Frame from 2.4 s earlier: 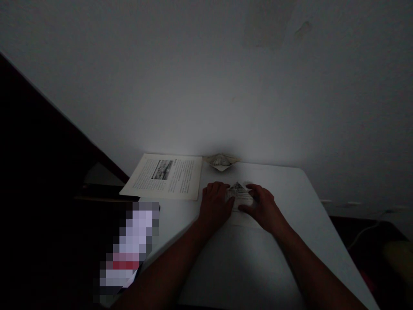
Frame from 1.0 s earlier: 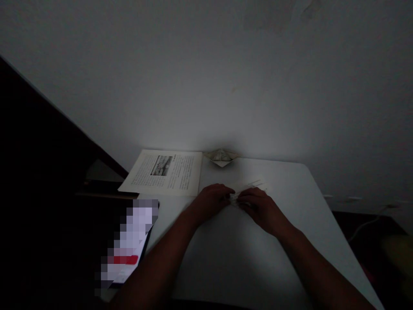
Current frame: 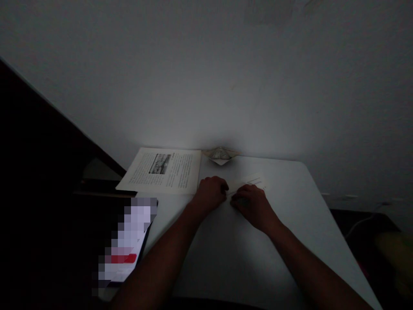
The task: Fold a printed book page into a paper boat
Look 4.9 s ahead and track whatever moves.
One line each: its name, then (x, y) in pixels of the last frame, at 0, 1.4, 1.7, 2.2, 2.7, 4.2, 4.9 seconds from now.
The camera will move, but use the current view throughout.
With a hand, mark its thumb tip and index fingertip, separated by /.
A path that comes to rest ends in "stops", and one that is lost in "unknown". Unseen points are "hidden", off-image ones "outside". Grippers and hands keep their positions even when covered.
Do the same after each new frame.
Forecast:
partly folded printed book page: (247, 194) (246, 193) (245, 193) (244, 193) (245, 193) (243, 193) (238, 208)
left hand: (223, 195)/(229, 191) (219, 194)/(224, 187) (218, 195)/(223, 187) (219, 195)/(224, 187) (219, 195)/(224, 187) (259, 199)/(256, 190) (250, 198)/(253, 189)
right hand: (233, 202)/(232, 200) (226, 197)/(234, 199) (228, 198)/(234, 199) (233, 200)/(235, 197) (225, 196)/(232, 198) (269, 183)/(266, 177) (262, 185)/(257, 183)

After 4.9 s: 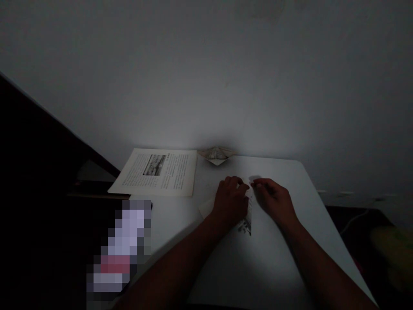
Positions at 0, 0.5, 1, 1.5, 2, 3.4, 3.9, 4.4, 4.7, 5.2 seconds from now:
partly folded printed book page: (235, 209) (235, 212) (237, 216) (241, 221) (245, 225) (241, 227) (237, 228) (239, 227) (239, 226) (237, 218)
left hand: (246, 199)/(249, 189) (245, 198)/(244, 181) (245, 198)/(244, 177) (249, 196)/(245, 193) (251, 195)/(248, 195) (253, 198)/(249, 202) (253, 201)/(249, 203) (251, 198)/(246, 202) (250, 194)/(248, 196) (243, 186)/(240, 190)
right hand: (258, 185)/(254, 183) (257, 188)/(250, 186) (259, 186)/(255, 182) (257, 189)/(255, 184) (257, 194)/(252, 191) (252, 198)/(252, 198) (251, 199)/(253, 202) (251, 194)/(252, 197) (251, 198)/(251, 193) (253, 196)/(249, 188)

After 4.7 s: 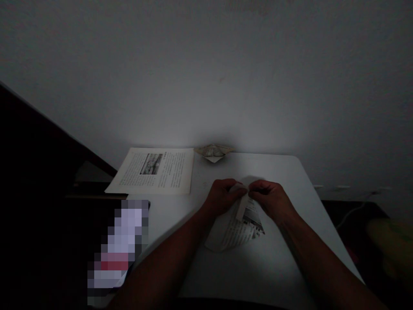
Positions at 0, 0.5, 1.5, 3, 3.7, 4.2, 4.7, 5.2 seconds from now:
partly folded printed book page: (236, 222) (235, 215) (242, 188) (239, 181) (238, 182) (238, 180) (237, 179) (236, 183)
left hand: (247, 191)/(244, 193) (240, 183)/(237, 187) (219, 173)/(218, 174) (236, 199)/(230, 179) (232, 198)/(232, 184) (228, 192)/(230, 188) (222, 190)/(226, 185) (221, 196)/(223, 196)
right hand: (247, 195)/(248, 189) (250, 192)/(246, 185) (259, 181)/(266, 165) (254, 198)/(252, 172) (253, 197)/(246, 182) (253, 195)/(247, 192) (257, 193)/(251, 190) (254, 201)/(254, 189)

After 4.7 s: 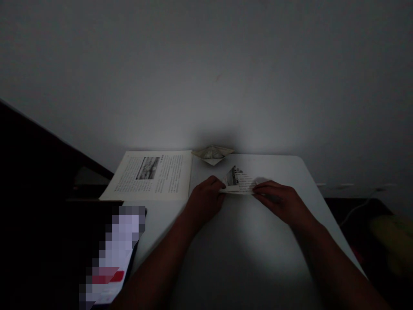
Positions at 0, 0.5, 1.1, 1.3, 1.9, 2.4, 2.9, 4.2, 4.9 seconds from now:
left hand: (222, 194)/(226, 189) (221, 201)/(223, 200) (219, 204)/(224, 196) (222, 205)/(226, 199) (226, 199)/(230, 181) (224, 197)/(228, 181) (223, 197)/(228, 185) (230, 200)/(224, 191) (230, 202)/(224, 193)
right hand: (258, 197)/(252, 194) (256, 206)/(256, 193) (256, 204)/(254, 204) (256, 202)/(256, 204) (253, 195)/(253, 195) (251, 192)/(252, 185) (248, 194)/(249, 184) (246, 194)/(248, 186) (238, 201)/(242, 189)

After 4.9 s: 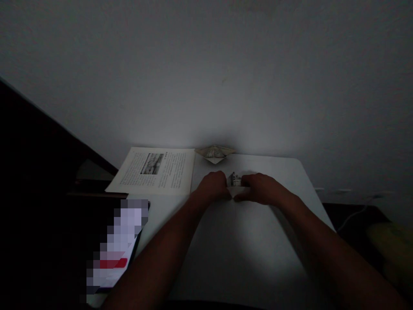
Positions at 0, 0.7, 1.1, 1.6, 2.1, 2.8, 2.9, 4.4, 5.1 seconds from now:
partly folded printed book page: (235, 186) (234, 186) (233, 185) (233, 185) (238, 185) (240, 188) (241, 189) (238, 188) (229, 198)
left hand: (230, 200)/(225, 191) (223, 200)/(222, 185) (217, 202)/(213, 189) (238, 185)/(229, 188) (233, 172)/(231, 191) stops
right hand: (238, 199)/(242, 188) (232, 200)/(240, 188) (233, 199)/(241, 188) (232, 200)/(239, 187) (235, 198)/(242, 188) (250, 197)/(255, 187) (252, 197)/(257, 187) (236, 175)/(233, 174) (252, 211)/(246, 209)

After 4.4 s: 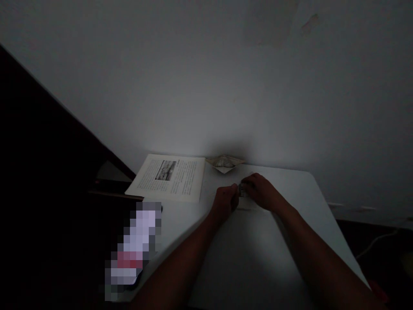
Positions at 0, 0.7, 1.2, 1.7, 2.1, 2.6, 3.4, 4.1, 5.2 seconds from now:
partly folded printed book page: (246, 199) (236, 209) (236, 209) (239, 212) (244, 213) (249, 214) stops
right hand: (244, 186)/(241, 184) (260, 223)/(253, 221) (235, 224)/(230, 215) (242, 218)/(236, 214) (242, 225)/(236, 224) (241, 218)/(233, 212) (233, 220)/(232, 209) (238, 220)/(235, 212) (238, 219)/(235, 214)

